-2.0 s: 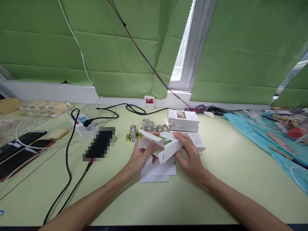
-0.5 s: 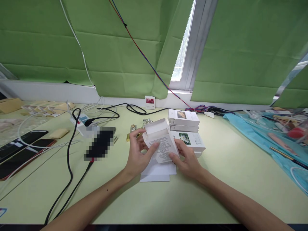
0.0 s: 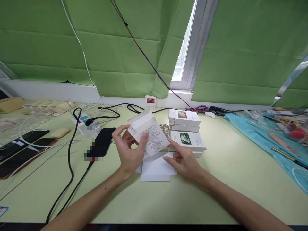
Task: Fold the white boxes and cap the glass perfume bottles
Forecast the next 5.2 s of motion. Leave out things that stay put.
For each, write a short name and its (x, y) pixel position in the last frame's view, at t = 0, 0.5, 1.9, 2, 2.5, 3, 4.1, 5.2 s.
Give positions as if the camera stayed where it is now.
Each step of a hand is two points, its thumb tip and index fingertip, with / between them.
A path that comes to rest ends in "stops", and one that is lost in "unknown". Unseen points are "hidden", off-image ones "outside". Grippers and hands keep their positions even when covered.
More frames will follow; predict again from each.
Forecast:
white printed perfume carton: (150, 133) (148, 132) (152, 135) (152, 135) (152, 136) (153, 136) (156, 138) (156, 131)
plain white cardboard box insert: (157, 167) (157, 167) (156, 168) (155, 168) (156, 171) (156, 173) (155, 173) (165, 152)
left hand: (148, 135)/(130, 128) (148, 135)/(132, 128) (151, 137)/(137, 129) (151, 137)/(138, 129) (151, 137)/(139, 129) (152, 136)/(142, 126) (156, 139)/(147, 127) (140, 145)/(146, 138)
right hand: (166, 157)/(166, 140) (162, 172)/(158, 155) (161, 185)/(153, 162) (161, 186)/(153, 162) (161, 189)/(153, 161) (163, 190)/(152, 162) (163, 189)/(154, 160) (173, 166)/(177, 141)

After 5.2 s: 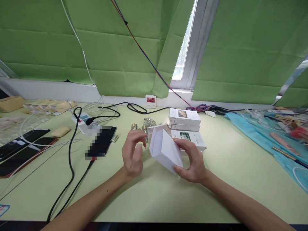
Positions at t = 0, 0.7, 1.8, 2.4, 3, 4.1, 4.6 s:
left hand: (140, 144)/(147, 137) (150, 156)/(151, 137) (149, 165)/(152, 137) (150, 166)/(152, 135) (149, 162)/(153, 135) (152, 161)/(159, 138) (153, 161)/(161, 139)
right hand: (173, 166)/(178, 141) (173, 167)/(177, 142) (180, 173)/(175, 143) (178, 172)/(175, 143) (179, 172)/(175, 144) (179, 174)/(174, 146) (178, 175)/(175, 146)

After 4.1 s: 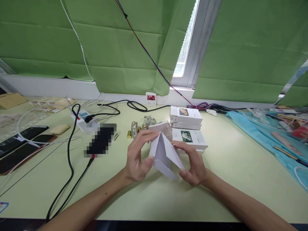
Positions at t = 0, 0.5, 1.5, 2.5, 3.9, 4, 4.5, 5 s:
right hand: (180, 173)/(176, 145) (180, 174)/(176, 145) (180, 174)/(176, 145) (180, 173)/(176, 145) (177, 172)/(175, 145) (176, 172)/(174, 146) (174, 172)/(173, 146) (173, 172)/(172, 146)

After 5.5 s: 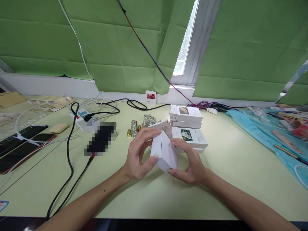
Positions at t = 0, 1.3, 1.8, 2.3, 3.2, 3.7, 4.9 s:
left hand: (158, 158)/(162, 133) (157, 159)/(167, 137) (156, 159)/(167, 137) (158, 159)/(167, 137) (159, 160)/(167, 136) (162, 163)/(166, 137) (142, 145)/(153, 133)
right hand: (169, 171)/(171, 144) (170, 173)/(171, 145) (170, 174)/(171, 145) (169, 175)/(171, 145) (168, 176)/(171, 145) (168, 175)/(171, 146) (171, 161)/(180, 140)

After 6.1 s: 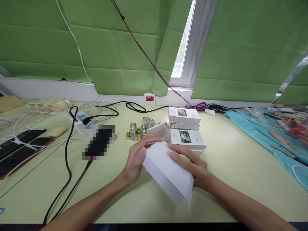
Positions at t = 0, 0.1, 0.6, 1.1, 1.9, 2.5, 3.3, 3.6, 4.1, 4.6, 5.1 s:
white printed perfume carton: (158, 132) (158, 132) (158, 132) (158, 132) (157, 140) (156, 143) (154, 143) (154, 143) (154, 140) (153, 133) (147, 127)
plain white cardboard box insert: (168, 171) (169, 171) (169, 169) (171, 161) (179, 143) (175, 145) (173, 147) (173, 147) (176, 150) (181, 156) (182, 157)
left hand: (145, 150)/(163, 142) (144, 150)/(163, 142) (142, 150)/(163, 138) (140, 143)/(154, 133) (153, 139)/(156, 136) (149, 141)/(155, 129) (155, 144)/(155, 127) (158, 145)/(158, 129) (159, 147)/(156, 128) (156, 145)/(150, 124) (146, 143)/(135, 120)
right hand: (176, 169)/(171, 155) (176, 170)/(171, 155) (177, 168)/(171, 152) (178, 161)/(175, 146) (179, 151)/(180, 136) (176, 154)/(178, 137) (176, 154)/(176, 139) (175, 156)/(176, 139) (179, 155)/(180, 139) (186, 155)/(186, 141) (187, 156)/(187, 142)

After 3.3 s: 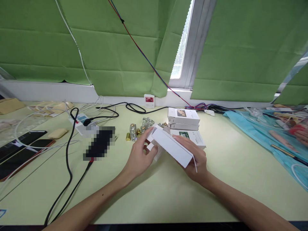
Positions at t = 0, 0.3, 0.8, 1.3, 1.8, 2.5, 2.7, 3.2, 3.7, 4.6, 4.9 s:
white printed perfume carton: (154, 144) (154, 143) (154, 141) (152, 134) (147, 128) (147, 124) (147, 123) (145, 122) (146, 124) (145, 127) (145, 127)
plain white cardboard box insert: (173, 147) (172, 148) (175, 150) (180, 156) (181, 157) (184, 153) (185, 144) (182, 138) stops
left hand: (155, 145)/(155, 128) (158, 145)/(158, 129) (159, 148)/(156, 129) (155, 146)/(150, 125) (145, 143)/(135, 121) (151, 141)/(141, 123) (153, 141)/(147, 125) (152, 141)/(152, 128) (156, 144)/(157, 131) (157, 147)/(159, 133) (158, 147)/(161, 134)
right hand: (175, 155)/(176, 139) (175, 156)/(175, 139) (178, 156)/(179, 139) (186, 155)/(185, 142) (187, 156)/(186, 143) (181, 156)/(186, 140) (178, 152)/(184, 138) (177, 147)/(178, 146) (178, 144)/(178, 148) (178, 142)/(176, 147) (178, 142)/(176, 145)

